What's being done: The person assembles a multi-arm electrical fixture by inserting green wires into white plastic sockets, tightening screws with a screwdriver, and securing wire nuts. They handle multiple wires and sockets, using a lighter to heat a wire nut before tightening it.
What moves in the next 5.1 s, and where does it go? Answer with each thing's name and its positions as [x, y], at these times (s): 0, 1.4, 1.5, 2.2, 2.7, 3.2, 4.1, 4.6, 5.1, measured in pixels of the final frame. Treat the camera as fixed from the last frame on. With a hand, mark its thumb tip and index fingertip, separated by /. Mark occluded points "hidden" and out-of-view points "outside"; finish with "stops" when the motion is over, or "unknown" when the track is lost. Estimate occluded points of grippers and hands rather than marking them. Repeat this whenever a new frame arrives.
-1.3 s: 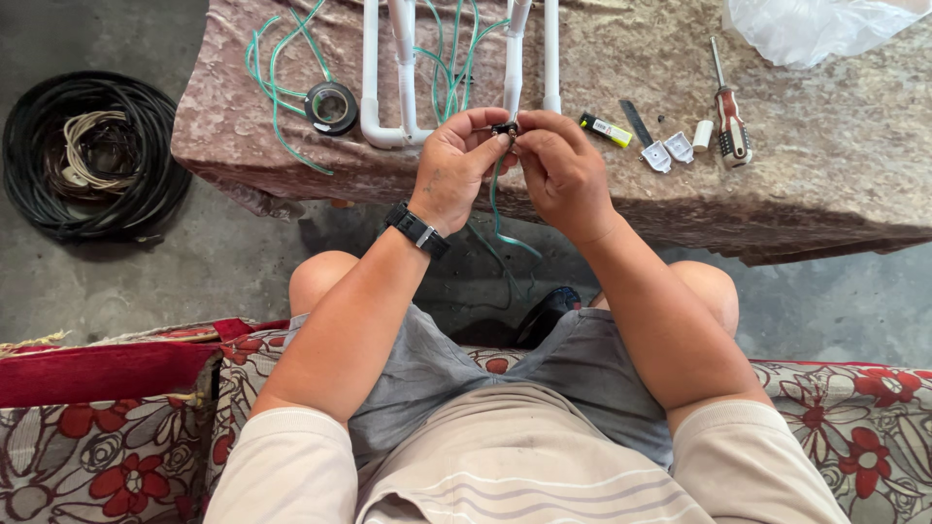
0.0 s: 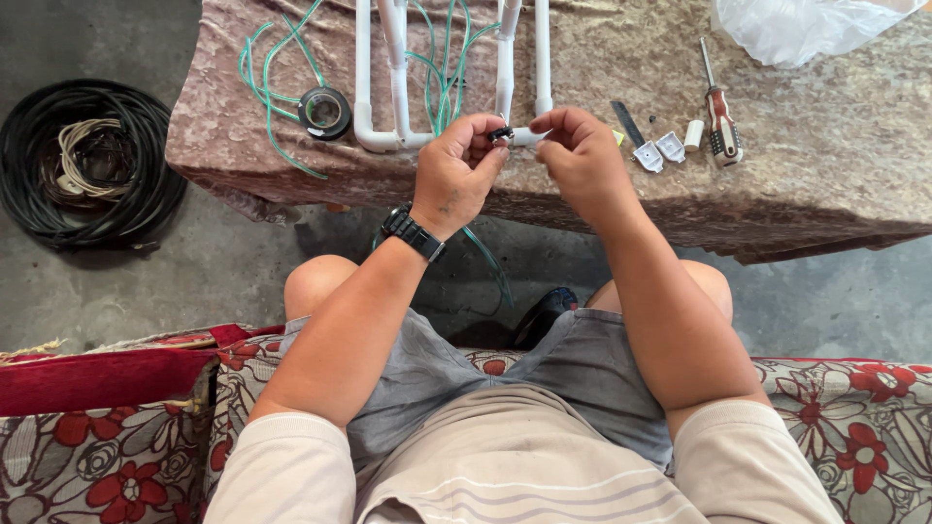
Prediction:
small black plug insert with metal prongs: [499, 134] [507, 149] [507, 149] [489, 122] [472, 121] [462, 117] [492, 129] [500, 129] [475, 113]
yellow and black lighter: [617, 137] [617, 137] [617, 137] [617, 137] [595, 132] [581, 129] [556, 159] [563, 156] [549, 165]
green twin wire lead: [478, 243] [479, 246] [479, 246] [483, 242] [490, 228] [489, 230] [495, 233] [518, 215] [495, 210]
left hand: [504, 148]/[503, 124] [511, 160]/[514, 139] [510, 162]/[514, 143] [507, 148]/[490, 116] [490, 133]/[471, 116] [479, 129]/[457, 113] [510, 145]/[489, 124] [515, 148]/[494, 125] [490, 132]/[468, 111]
right hand: [539, 147]/[533, 131] [522, 150]/[527, 145] [521, 150]/[528, 147] [529, 145]/[537, 150] [549, 137]/[553, 128] [579, 144]/[583, 119] [529, 136]/[527, 140] [542, 124]/[543, 131] [538, 139]/[528, 116]

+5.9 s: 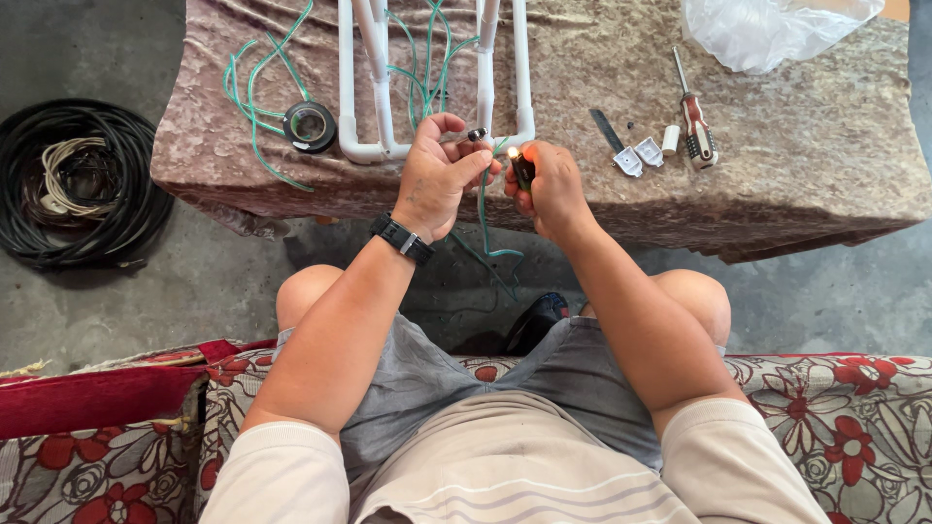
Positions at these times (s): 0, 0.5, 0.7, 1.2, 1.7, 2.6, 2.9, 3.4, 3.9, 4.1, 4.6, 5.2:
small black plug insert with metal prongs: [473, 135] [475, 141] [476, 141] [473, 137] [477, 141] [477, 142] [477, 147] [482, 151] [484, 150] [462, 147] [471, 150] [477, 162]
yellow and black lighter: [523, 172] [520, 173] [519, 173] [519, 173] [519, 173] [526, 170] [569, 133] stops
green twin wire lead: [484, 226] [484, 229] [484, 229] [474, 231] [471, 239] [471, 239] [470, 238] [464, 246] [477, 236] [463, 233] [459, 242] [450, 244]
left hand: [484, 152]/[463, 126] [487, 157]/[467, 130] [488, 159]/[467, 131] [486, 157]/[464, 130] [492, 160]/[468, 136] [491, 161]/[466, 136] [487, 171]/[467, 142] [489, 167]/[473, 147] [495, 168]/[478, 148] [474, 165]/[458, 143] [482, 171]/[464, 145] [485, 182]/[465, 162]
right hand: [529, 144]/[513, 166] [528, 148]/[510, 169] [527, 148]/[507, 170] [523, 148]/[509, 174] [525, 147]/[509, 171] [539, 141]/[521, 163] [566, 128]/[585, 103] [503, 176]/[498, 162] [513, 168]/[510, 158] [556, 142]/[560, 101] [490, 179]/[490, 171] [506, 186]/[504, 181]

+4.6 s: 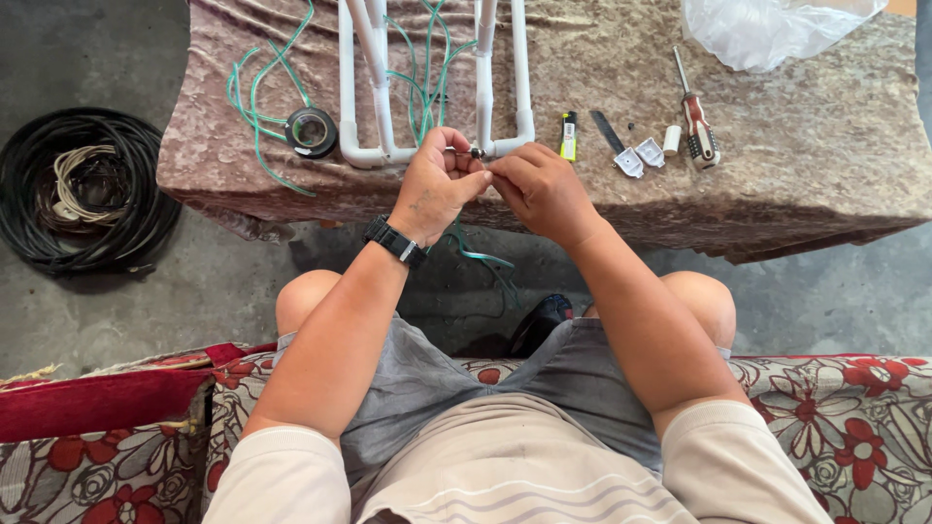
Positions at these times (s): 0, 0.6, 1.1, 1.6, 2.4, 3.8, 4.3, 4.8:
small black plug insert with metal prongs: [475, 153] [481, 165] [482, 163] [477, 159] [492, 159] [497, 170] [482, 165] [489, 159]
green twin wire lead: [463, 245] [454, 246] [453, 245] [446, 245] [470, 251] [498, 231] [519, 205] [480, 250]
left hand: [486, 174]/[468, 148] [489, 184]/[469, 165] [488, 185]/[466, 168] [475, 177]/[449, 158] [498, 177]/[474, 165] [503, 179]/[508, 166] [488, 166]/[486, 164] [486, 159]/[480, 153]
right hand: [494, 182]/[494, 173] [510, 188]/[507, 184] [513, 185]/[511, 178] [517, 163]/[520, 142] [506, 155]/[504, 162] [510, 164]/[506, 156] [534, 144]/[532, 132] [490, 167]/[496, 150]

